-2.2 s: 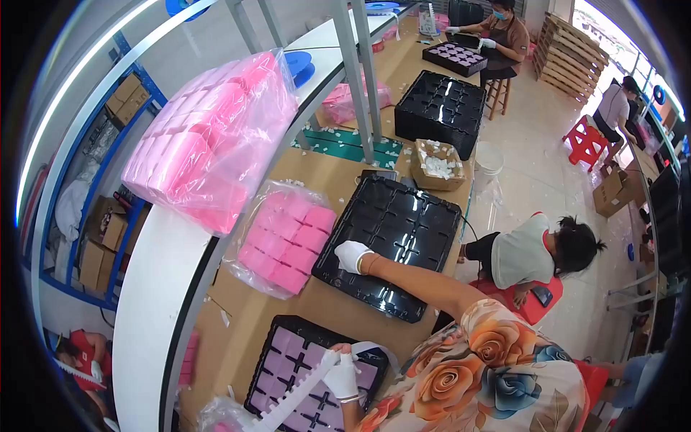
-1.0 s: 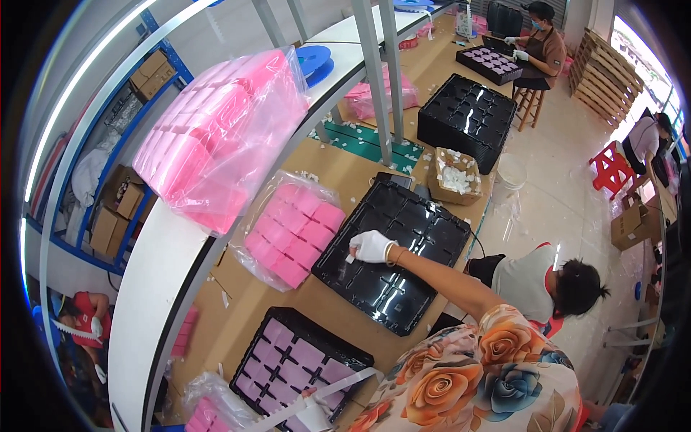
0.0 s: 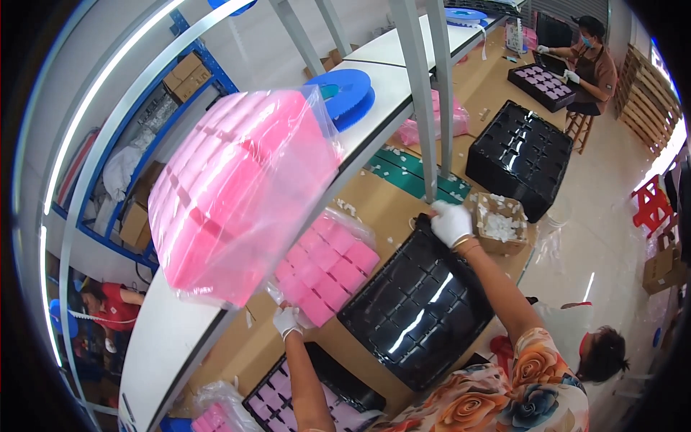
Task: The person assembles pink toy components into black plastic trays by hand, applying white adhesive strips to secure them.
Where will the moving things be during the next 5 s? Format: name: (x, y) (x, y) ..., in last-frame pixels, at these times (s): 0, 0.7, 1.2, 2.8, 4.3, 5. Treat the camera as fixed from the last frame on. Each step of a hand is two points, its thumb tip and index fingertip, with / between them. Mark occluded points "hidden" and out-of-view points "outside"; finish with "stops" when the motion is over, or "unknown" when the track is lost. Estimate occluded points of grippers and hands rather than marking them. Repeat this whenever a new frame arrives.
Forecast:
pink slotted foam sheet: (326, 267) (324, 277) (361, 272) (415, 302) (418, 306) (419, 300)
left hand: (288, 304)/(287, 300) (281, 303)/(279, 297) (347, 331)/(345, 322) (392, 361)/(394, 351) (417, 382)/(406, 365) (403, 369)/(402, 367)
right hand: (435, 213)/(437, 214) (341, 233)/(341, 230) (427, 247)/(429, 247) (454, 306)/(445, 296) (484, 302)/(487, 288) (487, 284)/(488, 276)

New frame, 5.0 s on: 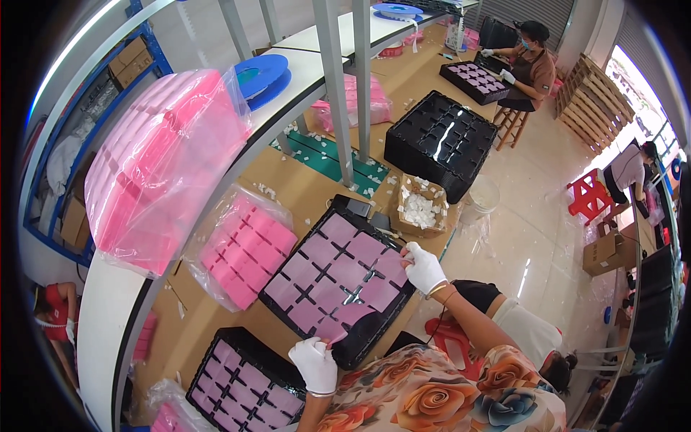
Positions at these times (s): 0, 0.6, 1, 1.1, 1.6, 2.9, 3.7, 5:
left hand: (329, 347)/(327, 345) (328, 352)/(327, 350) (342, 360)/(344, 356) (343, 361)/(344, 357) (321, 288)/(320, 277) (332, 272)/(324, 257) (326, 273)/(321, 268) (316, 305)/(286, 293)
right hand: (406, 261)/(407, 254) (410, 261)/(410, 252) (416, 274)/(413, 264) (418, 275)/(414, 264) (324, 271)/(313, 257) (348, 227)/(347, 225) (326, 255)/(317, 249) (343, 245)/(339, 222)

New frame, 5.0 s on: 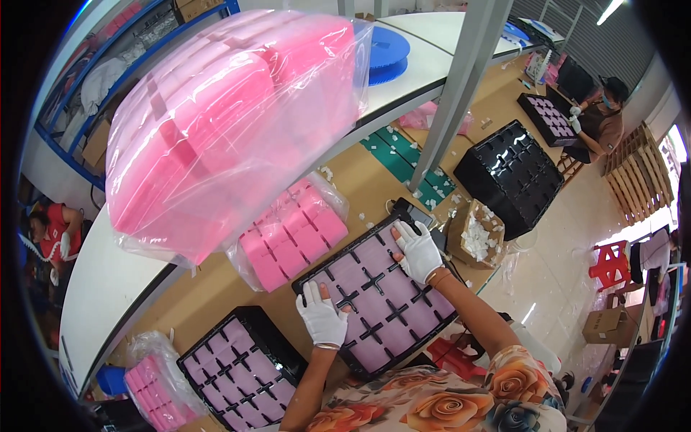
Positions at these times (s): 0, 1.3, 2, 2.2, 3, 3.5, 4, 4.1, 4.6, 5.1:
black plastic tray: (378, 294) (378, 294) (378, 294) (378, 294) (378, 294) (382, 290) (363, 299) (315, 318) (246, 369) (236, 364)
pink slotted foam sheet: (378, 294) (378, 294) (378, 294) (378, 294) (378, 294) (382, 290) (363, 299) (315, 319) (246, 369) (234, 365)
left hand: (349, 306)/(321, 286) (361, 346)/(345, 321) (396, 355)/(396, 331) (395, 360)/(393, 336) (379, 373)/(381, 349) (362, 352)/(329, 338) (329, 364)/(297, 348) (286, 378)/(263, 365) (238, 413)/(221, 403) outside
right hand: (396, 254)/(397, 228) (412, 283)/(416, 258) (394, 342)/(399, 315) (406, 333)/(415, 307) (422, 310)/(433, 286) (457, 283)/(459, 270) (459, 285)/(457, 264) (416, 312)/(412, 287) (318, 380)/(307, 357) (309, 392)/(302, 375)

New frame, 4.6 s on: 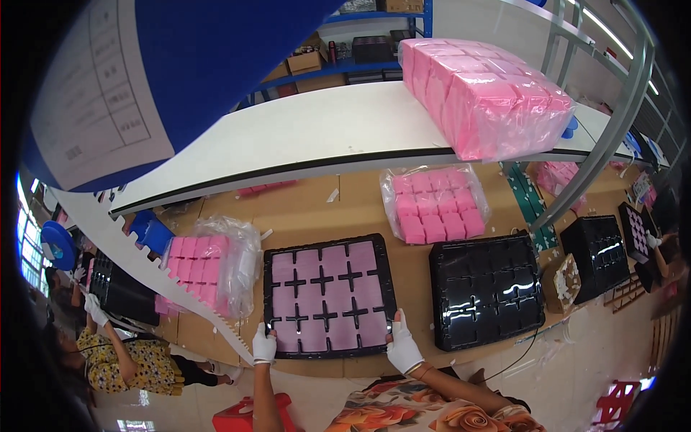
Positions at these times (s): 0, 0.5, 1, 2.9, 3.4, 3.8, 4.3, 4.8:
long white adhesive strip: (162, 283) (162, 283) (208, 265) (443, 271) (456, 266) (464, 255) (439, 271) (447, 274)
small white adhesive tab: hidden hidden hidden (474, 278) (510, 258) (508, 261) hidden hidden
left hand: (274, 334)/(264, 316) (323, 376)/(327, 366) (324, 341)/(317, 330) (424, 294)/(416, 300) (420, 303)/(412, 307) (425, 298)/(416, 304) (411, 304)/(410, 308) (422, 304)/(414, 308)
right hand: (394, 336)/(403, 309) (396, 335)/(403, 315) (367, 346)/(369, 327) (483, 283)/(485, 283) (517, 258)/(516, 259) (516, 259)/(515, 261) (508, 261)/(509, 263) (505, 265)/(506, 266)

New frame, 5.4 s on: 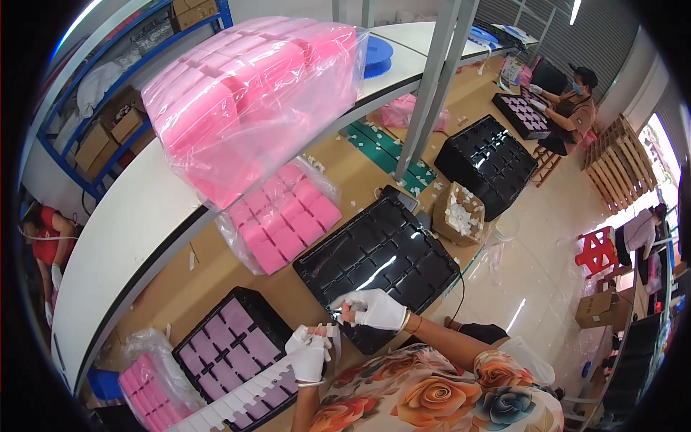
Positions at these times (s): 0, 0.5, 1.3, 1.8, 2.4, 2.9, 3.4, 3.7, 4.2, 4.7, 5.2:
long white adhesive strip: (240, 396) (256, 379) (270, 365) (271, 360) (234, 390) (245, 377) (258, 367) (261, 366) (259, 367) (258, 368) (245, 379)
small white adhesive tab: (337, 315) (384, 223) (388, 225) hidden hidden hidden hidden hidden hidden hidden hidden
small white adhesive tab: hidden hidden hidden hidden hidden (349, 322) (428, 271) (428, 273) hidden hidden hidden
left hand: (321, 328)/(323, 336) (317, 332)/(317, 341) (303, 323)/(308, 328) (307, 319)/(305, 322) (322, 327)/(321, 329) (327, 327)/(326, 332) (320, 329)/(317, 331) (322, 328)/(320, 331) (320, 327)/(318, 330) (320, 328)/(319, 332) (326, 332)/(325, 331)
right hand: (348, 314)/(348, 309) (387, 222)/(391, 221) (392, 221)/(395, 221) (387, 222)/(389, 223) (346, 315)/(340, 310) (363, 320)/(364, 317) (436, 269)/(436, 270) (433, 270)/(436, 271) (427, 274)/(428, 275) (433, 269)/(434, 270) (381, 325)/(383, 324)

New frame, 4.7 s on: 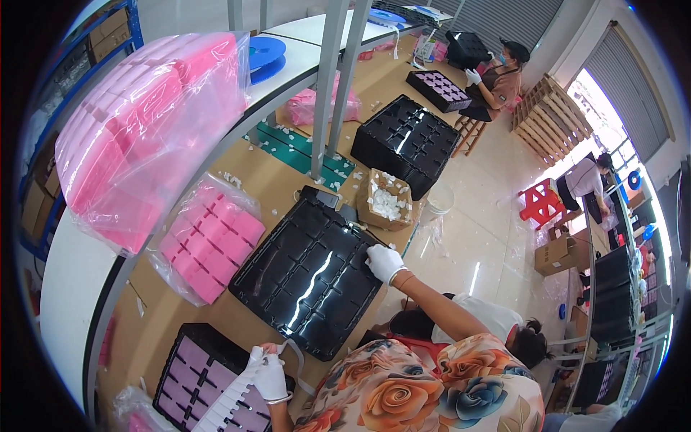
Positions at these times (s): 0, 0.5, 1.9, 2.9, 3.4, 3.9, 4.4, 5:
long white adhesive strip: (229, 399) (221, 412) outside (229, 430) (217, 430) outside (214, 430) (242, 415)
small white adhesive tab: hidden hidden hidden hidden hidden hidden (283, 361) (266, 286)
left hand: (273, 345)/(273, 348) (279, 348)/(278, 347) (291, 361)/(291, 363) (287, 360)/(288, 363) (292, 363)/(291, 365) (298, 365)/(294, 365) (268, 360)/(265, 363) (259, 359)/(257, 363)
right hand: (370, 259)/(372, 260) (331, 327)/(333, 326) (330, 326)/(331, 325) (324, 331)/(327, 329) (325, 343)/(326, 342) (296, 364)/(297, 359) (286, 352)/(288, 352) (266, 282)/(270, 279)

